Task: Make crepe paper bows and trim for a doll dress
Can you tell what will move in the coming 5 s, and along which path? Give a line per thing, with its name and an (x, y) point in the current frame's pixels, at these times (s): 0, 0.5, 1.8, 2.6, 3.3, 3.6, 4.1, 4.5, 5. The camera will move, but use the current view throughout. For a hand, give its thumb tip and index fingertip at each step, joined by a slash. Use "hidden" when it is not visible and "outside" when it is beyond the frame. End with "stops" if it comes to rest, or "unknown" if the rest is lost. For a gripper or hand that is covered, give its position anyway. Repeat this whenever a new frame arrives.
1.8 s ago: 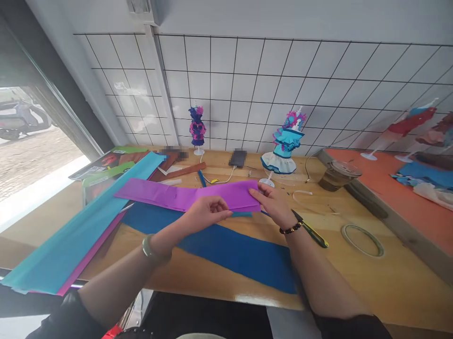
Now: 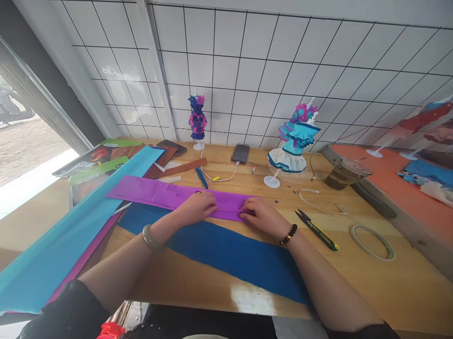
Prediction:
left hand: (217, 207)/(216, 211) (204, 203)/(207, 203) (200, 202)/(201, 198) (200, 205)/(201, 199) (200, 205)/(201, 199) (201, 206)/(201, 200) (201, 205)/(201, 200) (199, 205)/(203, 196) (205, 214)/(218, 214)
right hand: (241, 214)/(241, 216) (250, 206)/(258, 218) (257, 212)/(269, 218) (257, 216)/(268, 221) (257, 215)/(268, 222) (257, 216)/(269, 221) (257, 215)/(271, 220) (257, 215)/(270, 221) (257, 215)/(266, 220)

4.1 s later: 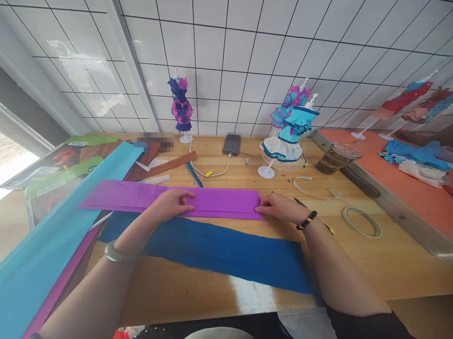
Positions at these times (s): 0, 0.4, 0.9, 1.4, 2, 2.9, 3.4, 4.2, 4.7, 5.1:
left hand: (195, 207)/(195, 199) (193, 206)/(196, 196) (200, 216)/(215, 213) (201, 215)/(214, 213) (200, 214)/(217, 211) (199, 213)/(216, 212) stops
right hand: (256, 210)/(270, 214) (255, 210)/(269, 214) (256, 210)/(265, 214) (226, 228)/(223, 213) (219, 237)/(224, 216) (232, 236)/(238, 216) (248, 232)/(255, 214) (263, 211)/(259, 199) stops

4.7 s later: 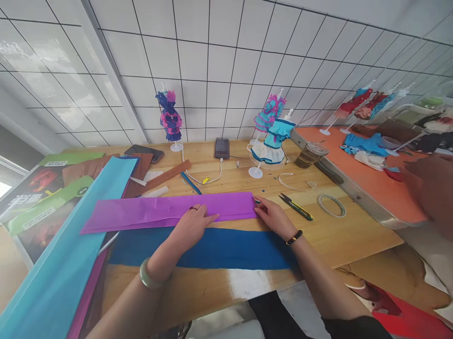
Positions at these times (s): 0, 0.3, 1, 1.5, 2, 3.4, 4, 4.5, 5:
left hand: (202, 219)/(217, 216) (202, 219)/(218, 215) (203, 219)/(218, 216) (201, 219)/(217, 215) (202, 219)/(218, 215) (196, 215)/(202, 207) (196, 215)/(201, 208) (192, 216)/(198, 210) (194, 216)/(198, 218)
right hand: (257, 208)/(253, 197) (259, 207)/(255, 197) (236, 238)/(232, 217) (253, 231)/(250, 210) (247, 239)/(244, 216) (206, 247)/(203, 222) (250, 234)/(246, 212) (282, 211)/(276, 202) (296, 208)/(290, 201)

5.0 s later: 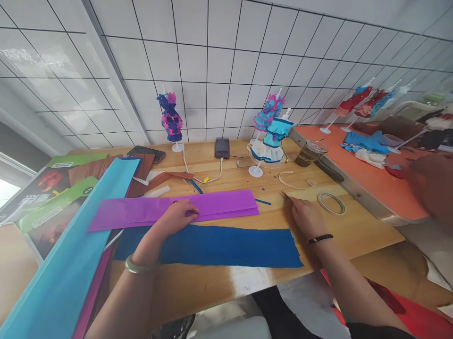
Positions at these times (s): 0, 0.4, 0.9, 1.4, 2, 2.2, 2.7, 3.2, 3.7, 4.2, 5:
black and yellow thread snips: (293, 202) (292, 203) (275, 211) (262, 198) (257, 167) (255, 173) (248, 212) (224, 223) (217, 224) (223, 192) (226, 192)
left hand: (195, 215)/(199, 216) (198, 215)/(200, 216) (199, 215)/(199, 217) (199, 215)/(199, 217) (198, 203)/(196, 202) (198, 206)/(197, 202) (197, 206)/(199, 203) (196, 203)/(201, 197) (201, 206)/(203, 205) (197, 206)/(201, 197) (193, 205)/(196, 198)
right hand: (296, 206)/(290, 199) (294, 202)/(292, 197) (267, 210)/(267, 203) (252, 205)/(254, 203) (247, 179)/(247, 172) (248, 180)/(249, 176) (245, 197)/(239, 207) (220, 208)/(213, 217) (215, 211)/(210, 220) (219, 193)/(217, 196) (222, 194)/(220, 196)

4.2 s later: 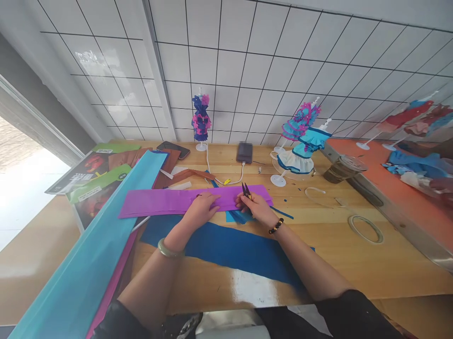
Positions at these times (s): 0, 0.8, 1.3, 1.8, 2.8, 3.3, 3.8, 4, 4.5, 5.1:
black and yellow thread snips: (248, 196) (250, 196) (257, 196) (279, 200) (232, 229) (230, 218) (230, 217) (230, 217) (231, 221) (282, 189)
left hand: (217, 206)/(221, 197) (214, 204)/(217, 198) (219, 206)/(220, 208) (220, 207)/(219, 209) (218, 205)/(216, 209) (218, 205)/(216, 208) (218, 205)/(217, 208) (218, 204)/(217, 207) (217, 204)/(216, 207) (197, 194)/(202, 184)
right hand: (241, 196)/(238, 198) (243, 197)/(241, 199) (249, 196)/(247, 197) (270, 196)/(268, 197) (231, 214)/(223, 223) (227, 205)/(220, 214) (227, 204)/(221, 212) (227, 204)/(222, 211) (229, 207)/(222, 216) (271, 195)/(271, 192)

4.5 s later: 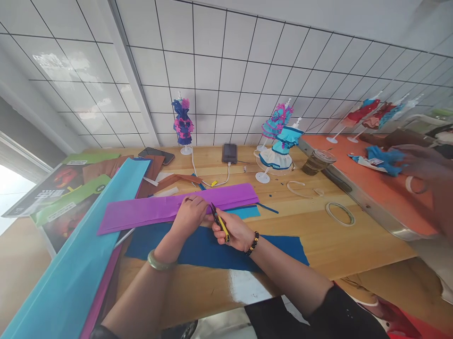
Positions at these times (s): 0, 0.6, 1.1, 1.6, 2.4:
purple folded crepe paper strip: (179, 207) (180, 205) (181, 207) (184, 192) (198, 203)
black and yellow thread snips: (220, 222) (266, 186) (229, 183) (237, 168) (238, 203)
left hand: (205, 207)/(205, 211) (184, 199)/(189, 188) (188, 200)/(195, 191) (219, 218)/(216, 223) (164, 184)/(161, 177)
right hand: (217, 209)/(211, 219) (257, 192)/(257, 189) (229, 188)/(227, 183) (235, 176)/(239, 175) (232, 213)/(237, 211)

